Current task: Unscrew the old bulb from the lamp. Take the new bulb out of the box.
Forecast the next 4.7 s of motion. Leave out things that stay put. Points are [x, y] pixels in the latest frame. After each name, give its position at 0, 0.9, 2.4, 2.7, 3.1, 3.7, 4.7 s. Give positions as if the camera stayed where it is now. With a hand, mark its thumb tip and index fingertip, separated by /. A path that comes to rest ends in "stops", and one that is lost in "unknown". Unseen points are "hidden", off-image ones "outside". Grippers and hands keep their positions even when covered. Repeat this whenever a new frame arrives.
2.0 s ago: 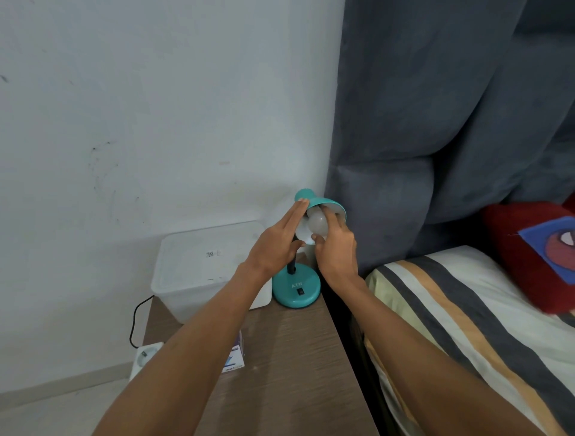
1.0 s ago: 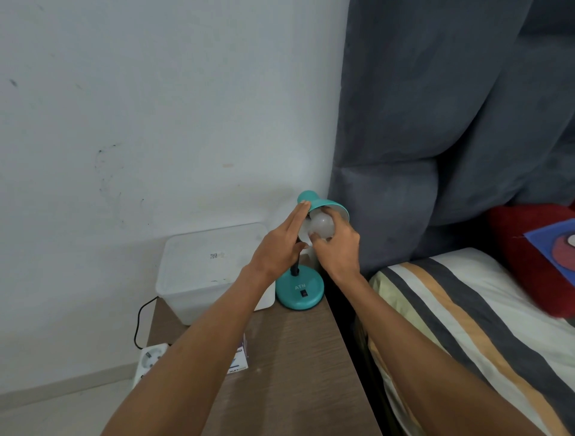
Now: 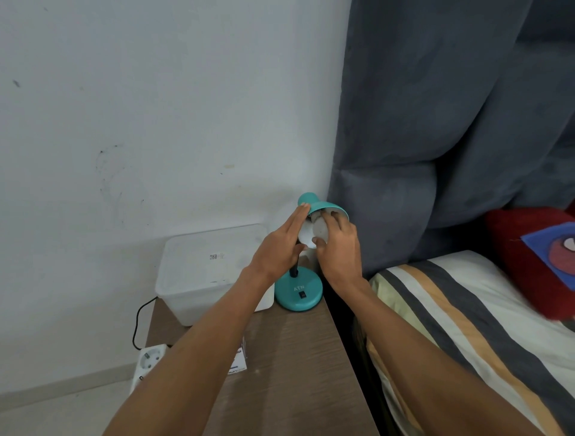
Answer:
white light bulb: [321, 228] [299, 310] hidden hidden [261, 353] stops
purple and white bulb carton: [238, 359] [238, 359] [225, 353] stops
left hand: [301, 249]/[305, 207] [250, 331]/[224, 295] [237, 367]/[214, 318] [237, 366]/[213, 317] [236, 366]/[212, 316] [234, 368]/[208, 315] [235, 369]/[207, 315]
right hand: [317, 243]/[324, 214] [297, 315]/[303, 290] [231, 346]/[221, 334] [227, 347]/[220, 332] [226, 332]/[224, 328] [230, 342]/[225, 332] [229, 346]/[210, 347]

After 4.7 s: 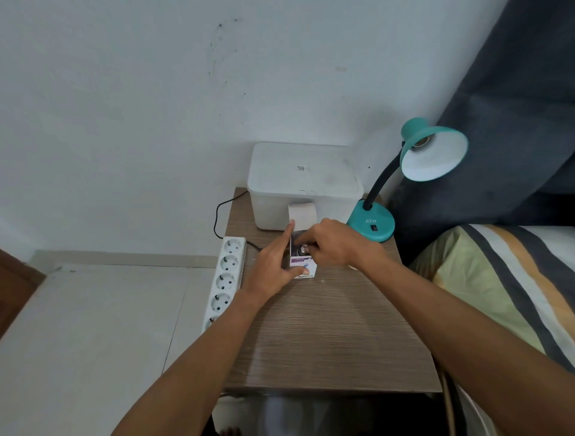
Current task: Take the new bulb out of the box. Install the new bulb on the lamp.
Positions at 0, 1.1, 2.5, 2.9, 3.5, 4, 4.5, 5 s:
white light bulb: [304, 251] [334, 216] [339, 266] [338, 263] [340, 266] [361, 259] [424, 226] [450, 166]
purple and white bulb carton: [303, 257] [305, 256] [308, 253] [308, 252] [310, 251] [310, 232] [357, 232] [357, 232]
left hand: [308, 272]/[291, 220] [309, 273]/[292, 221] [309, 270]/[291, 221] [309, 270]/[291, 221] [304, 263]/[302, 234] [300, 246]/[299, 217] [353, 229]/[346, 185] [414, 193]/[427, 125]
right hand: [311, 250]/[291, 247] [330, 200]/[329, 194] [319, 249]/[319, 240] [317, 248]/[319, 241] [318, 246]/[320, 242] [359, 238]/[358, 234] [432, 202]/[428, 201] [437, 172]/[451, 155]

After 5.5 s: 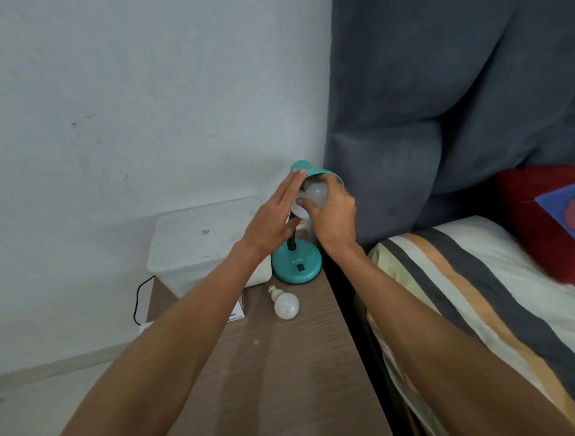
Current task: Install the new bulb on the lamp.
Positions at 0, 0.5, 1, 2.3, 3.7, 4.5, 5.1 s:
right hand: [298, 200]/[317, 180] [303, 198]/[325, 176] [307, 198]/[324, 180] [310, 192]/[327, 181] [308, 193]/[323, 179] [315, 188]/[323, 190] [308, 189]/[325, 178]

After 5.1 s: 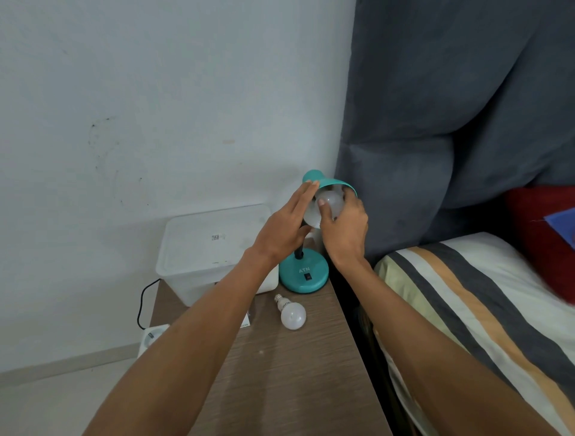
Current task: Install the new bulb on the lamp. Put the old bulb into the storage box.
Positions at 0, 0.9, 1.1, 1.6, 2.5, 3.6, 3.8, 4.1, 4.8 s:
white storage box lid: [217, 237] [217, 237] [217, 237] [217, 237] [217, 237] [211, 279] [225, 330] [244, 404] [249, 419]
left hand: [311, 228]/[315, 184] [309, 229]/[314, 185] [310, 228]/[315, 184] [305, 226]/[297, 188] [198, 249]/[170, 229] [188, 302]/[148, 268] [202, 359]/[156, 323] [221, 432]/[174, 392] [222, 412]/[184, 381]
right hand: [322, 199]/[339, 189] [312, 212]/[332, 189] [315, 205]/[331, 192] [325, 203]/[331, 190] [243, 239]/[261, 220] [247, 281]/[266, 249] [264, 335]/[282, 299] [277, 403]/[297, 367] [284, 397]/[299, 372]

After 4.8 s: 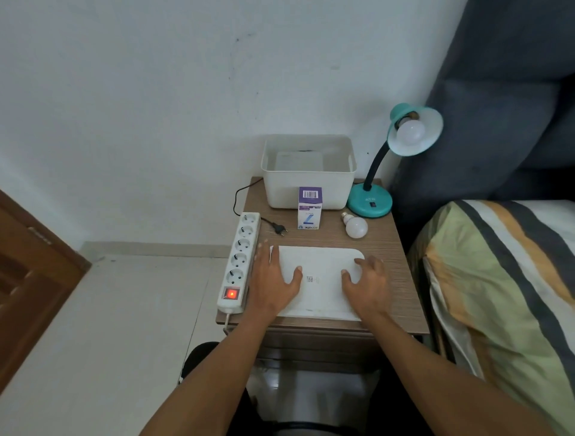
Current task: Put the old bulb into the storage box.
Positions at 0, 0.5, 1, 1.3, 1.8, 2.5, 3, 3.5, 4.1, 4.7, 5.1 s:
white light bulb: [355, 226] [355, 226] [350, 217] [339, 175] [310, 157] [304, 164] [308, 166] [308, 166] [308, 166] hidden hidden
white storage box lid: [314, 281] [314, 280] [314, 280] [314, 280] [314, 280] [314, 280] [314, 280] [314, 281] [315, 280] [310, 179] [309, 149]
left hand: [299, 266]/[273, 242] [295, 169]/[260, 146] [299, 170]/[267, 148] [299, 169]/[272, 149] [300, 169]/[274, 147] [298, 169]/[269, 147] [296, 231]/[268, 208] [299, 286]/[268, 254] [302, 285]/[272, 262] [296, 189]/[267, 172] [300, 152]/[276, 144]
right hand: [344, 273]/[357, 262] [345, 216]/[354, 202] [342, 219]/[345, 205] [333, 177]/[332, 160] [302, 165]/[306, 150] [303, 156]/[309, 148] [337, 211]/[344, 199] [338, 288]/[357, 267] [335, 291]/[355, 270] [336, 189]/[355, 171] [332, 153]/[349, 140]

